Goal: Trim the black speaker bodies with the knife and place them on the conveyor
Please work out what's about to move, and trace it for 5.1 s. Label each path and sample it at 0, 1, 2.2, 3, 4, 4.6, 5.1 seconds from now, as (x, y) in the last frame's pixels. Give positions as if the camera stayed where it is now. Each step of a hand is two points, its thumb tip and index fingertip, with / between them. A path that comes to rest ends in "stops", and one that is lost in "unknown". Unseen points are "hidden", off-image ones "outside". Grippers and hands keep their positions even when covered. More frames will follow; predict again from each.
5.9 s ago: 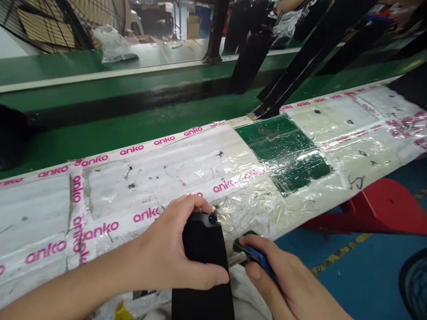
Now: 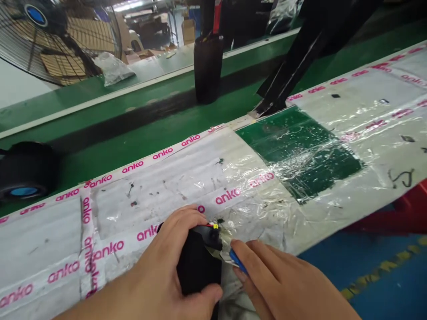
blue utility knife: (236, 260) (235, 257) (246, 284) (225, 280) (224, 281) (227, 276) (236, 284)
black speaker body: (198, 267) (196, 252) (177, 281) (175, 277) (176, 276) (179, 279) (179, 308)
left hand: (204, 279)/(210, 222) (202, 275)/(209, 219) (188, 312)/(198, 243) (190, 300)/(203, 244) (186, 309)/(201, 245) (191, 301)/(210, 246) (201, 312)/(210, 258)
right hand: (250, 264)/(231, 248) (260, 267)/(235, 257) (250, 282)/(234, 272) (237, 280)/(222, 263) (237, 283)/(221, 265) (241, 283)/(224, 270) (250, 296)/(237, 294)

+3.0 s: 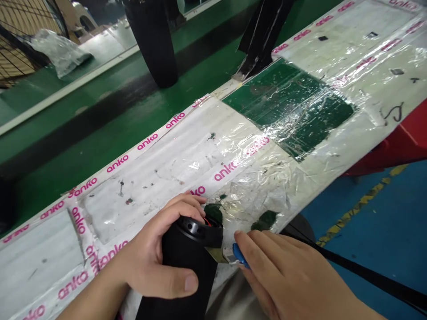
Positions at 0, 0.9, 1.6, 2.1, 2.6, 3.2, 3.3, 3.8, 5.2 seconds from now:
blue utility knife: (238, 254) (237, 255) (238, 248) (250, 254) (288, 265) (233, 245) (234, 244) (248, 235) (244, 269)
black speaker body: (185, 268) (185, 266) (189, 267) (193, 279) (186, 272) (187, 269) (188, 267) (189, 272) (190, 273)
left hand: (206, 287)/(208, 227) (203, 297)/(207, 228) (208, 285)/(217, 227) (220, 293)/(219, 239) (204, 283)/(203, 224) (202, 287)/(202, 224) (204, 288)/(204, 223) (209, 276)/(201, 227) (169, 281)/(178, 229)
right hand: (250, 251)/(232, 239) (250, 254)/(231, 240) (253, 251)/(235, 244) (265, 262)/(252, 264) (288, 270)/(265, 256) (249, 244)/(229, 238) (252, 244)/(230, 237) (253, 235)/(253, 250) (216, 278)/(220, 255)

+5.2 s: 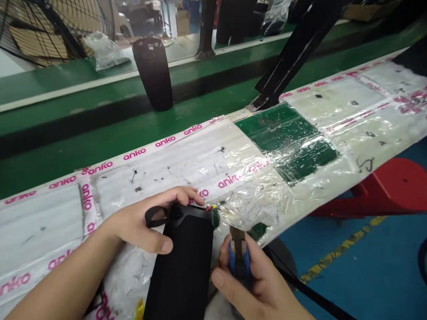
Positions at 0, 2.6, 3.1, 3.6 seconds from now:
blue utility knife: (239, 258) hidden hidden (272, 254)
black speaker body: (183, 264) (8, 151) stops
black speaker body: (153, 74) (126, 63) (176, 140) (203, 270)
left hand: (176, 254)/(190, 214) (122, 67)/(112, 58) (173, 129)/(137, 114) (228, 268)/(210, 230)

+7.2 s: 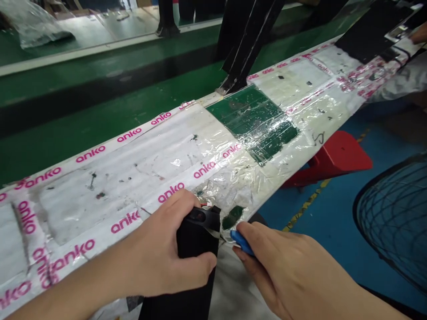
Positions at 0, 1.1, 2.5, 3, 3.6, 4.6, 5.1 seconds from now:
blue utility knife: (240, 241) hidden (234, 238) (232, 238) (284, 223) (250, 240) (233, 248)
black speaker body: (189, 262) (195, 265) (188, 258) (188, 254) (187, 257) (190, 262) (179, 268)
left hand: (207, 251)/(202, 225) (195, 248)/(196, 199) (197, 263)/(188, 221) (194, 265)/(189, 220) (200, 245)/(178, 224) (207, 278)/(198, 224) (193, 282)/(187, 233)

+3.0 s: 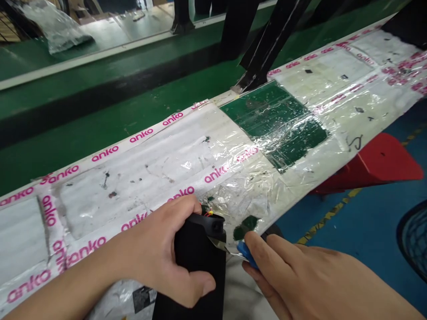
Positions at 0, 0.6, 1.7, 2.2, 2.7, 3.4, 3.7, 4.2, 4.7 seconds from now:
blue utility knife: (245, 252) (310, 244) (266, 259) (245, 266) (250, 271) (247, 266) (248, 261) (249, 274) (250, 274)
black speaker body: (196, 267) (194, 269) (197, 277) (186, 281) (189, 282) (193, 278) (197, 283) stops
left hand: (202, 279)/(198, 228) (209, 257)/(186, 232) (216, 299)/(207, 235) (200, 300)/(195, 243) (202, 298)/(199, 245) (211, 293)/(196, 257) (216, 285)/(202, 251) (220, 293)/(198, 248) (219, 294)/(202, 248)
right hand: (271, 263)/(241, 241) (277, 248)/(264, 236) unknown

